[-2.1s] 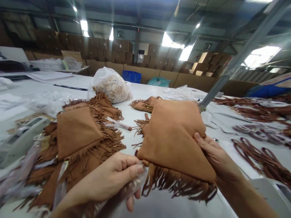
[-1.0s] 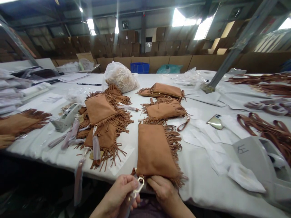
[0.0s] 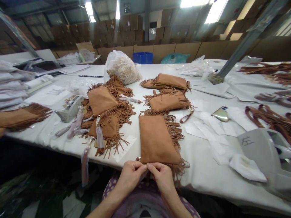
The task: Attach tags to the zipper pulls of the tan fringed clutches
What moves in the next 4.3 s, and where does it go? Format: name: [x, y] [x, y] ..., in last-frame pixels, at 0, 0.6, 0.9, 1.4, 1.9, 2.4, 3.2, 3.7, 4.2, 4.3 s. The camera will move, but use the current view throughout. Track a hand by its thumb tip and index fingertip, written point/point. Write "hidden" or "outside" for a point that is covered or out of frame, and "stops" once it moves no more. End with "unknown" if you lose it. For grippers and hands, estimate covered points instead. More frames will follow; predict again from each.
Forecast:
plastic-sleeved wrist strap with clasp: [137, 181] [141, 175] [140, 176] [140, 174] [137, 177] [134, 183] [136, 183] [136, 183] [132, 185] [130, 188]
left hand: [147, 165]/[144, 177] [146, 160]/[142, 171] [146, 161]/[143, 171] [144, 160]/[143, 170] [139, 176]/[140, 185] [137, 173]/[138, 185] [140, 167]/[142, 177] [137, 173]/[139, 182] [136, 170]/[139, 179] [136, 172]/[136, 180]
right hand: [147, 163]/[147, 168] [146, 166]/[143, 173] [145, 167]/[142, 173] [140, 170]/[144, 180] [141, 164]/[140, 174] [141, 169]/[142, 169] [146, 162]/[147, 175] [144, 160]/[145, 174] [137, 167]/[140, 178] [136, 168]/[137, 179]

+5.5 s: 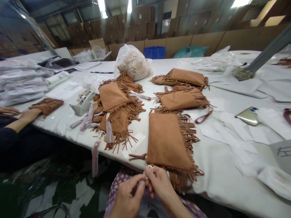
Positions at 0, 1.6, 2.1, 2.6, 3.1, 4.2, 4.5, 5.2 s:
tan fringed clutch: [167, 142] [171, 147] [171, 147] [171, 147] [166, 143] stops
piece of clear tape: hidden outside outside outside [146, 182] [148, 181] hidden hidden
right hand: [144, 165]/[146, 177] outside outside outside [145, 179]/[148, 189] [146, 177]/[150, 188] [156, 175]/[155, 181] [152, 180]/[157, 169]

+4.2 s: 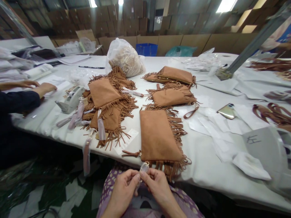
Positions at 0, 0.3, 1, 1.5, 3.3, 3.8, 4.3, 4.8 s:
tan fringed clutch: [158, 136] [159, 136] [159, 137] [160, 136] [159, 133] [163, 134] [150, 135] [152, 136]
plastic-sleeved wrist strap with clasp: [141, 174] [140, 172] [144, 174] [145, 172] [141, 187] stops
left hand: [141, 174]/[142, 177] [139, 168]/[138, 176] [143, 174]/[143, 181] [142, 174]/[141, 173] [130, 157]/[132, 152] [152, 154]/[156, 150] unknown
right hand: [140, 170]/[143, 180] [149, 167]/[148, 174] [145, 173]/[150, 162] [144, 171]/[150, 161] [143, 147]/[142, 149] [165, 150]/[163, 145] [170, 150]/[171, 139] [249, 165]/[256, 166]

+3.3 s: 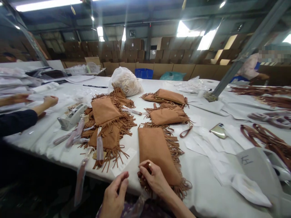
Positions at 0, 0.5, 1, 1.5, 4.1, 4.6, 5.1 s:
tan fringed clutch: [157, 153] [159, 153] [147, 155] [149, 156] hidden [149, 154] [146, 149]
small white tissue wrapper: hidden hidden hidden hidden [218, 140] [175, 160] [163, 163]
left hand: [128, 179]/[130, 173] [151, 176]/[154, 171] unknown
right hand: [141, 167]/[140, 170] [163, 171]/[161, 166] [168, 172]/[169, 159] [245, 188]/[252, 189] [215, 143]/[211, 143] [177, 155]/[173, 158] [163, 161]/[161, 162]

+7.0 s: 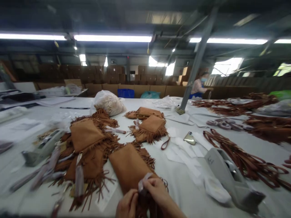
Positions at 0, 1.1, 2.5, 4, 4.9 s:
small white tissue wrapper: [145, 182] [144, 185] outside outside outside
right hand: [141, 181]/[143, 195] [137, 195]/[137, 196] [125, 215]/[120, 212] [129, 213]/[122, 214] [130, 214]/[124, 214]

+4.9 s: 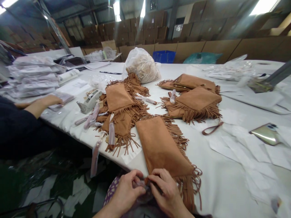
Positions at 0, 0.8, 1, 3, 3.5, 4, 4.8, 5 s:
tan fringed clutch: [161, 147] [160, 146] [160, 145] [156, 144] stops
small white tissue wrapper: [141, 183] [142, 183] [142, 184] [143, 179] [141, 185] [144, 185] [143, 192] [141, 193]
left hand: [143, 188]/[145, 179] [142, 187]/[143, 188] [147, 186]/[144, 185] [147, 174]/[143, 192] [144, 179]/[143, 190] [141, 186]/[142, 192] [147, 179]/[150, 187] [150, 189]/[151, 186]
right hand: [153, 181]/[147, 179] [151, 179]/[146, 181] [151, 180]/[147, 181] [151, 177]/[148, 178] [152, 182]/[146, 176] [150, 181]/[147, 181] [153, 182]/[148, 181] [151, 187]/[146, 182]

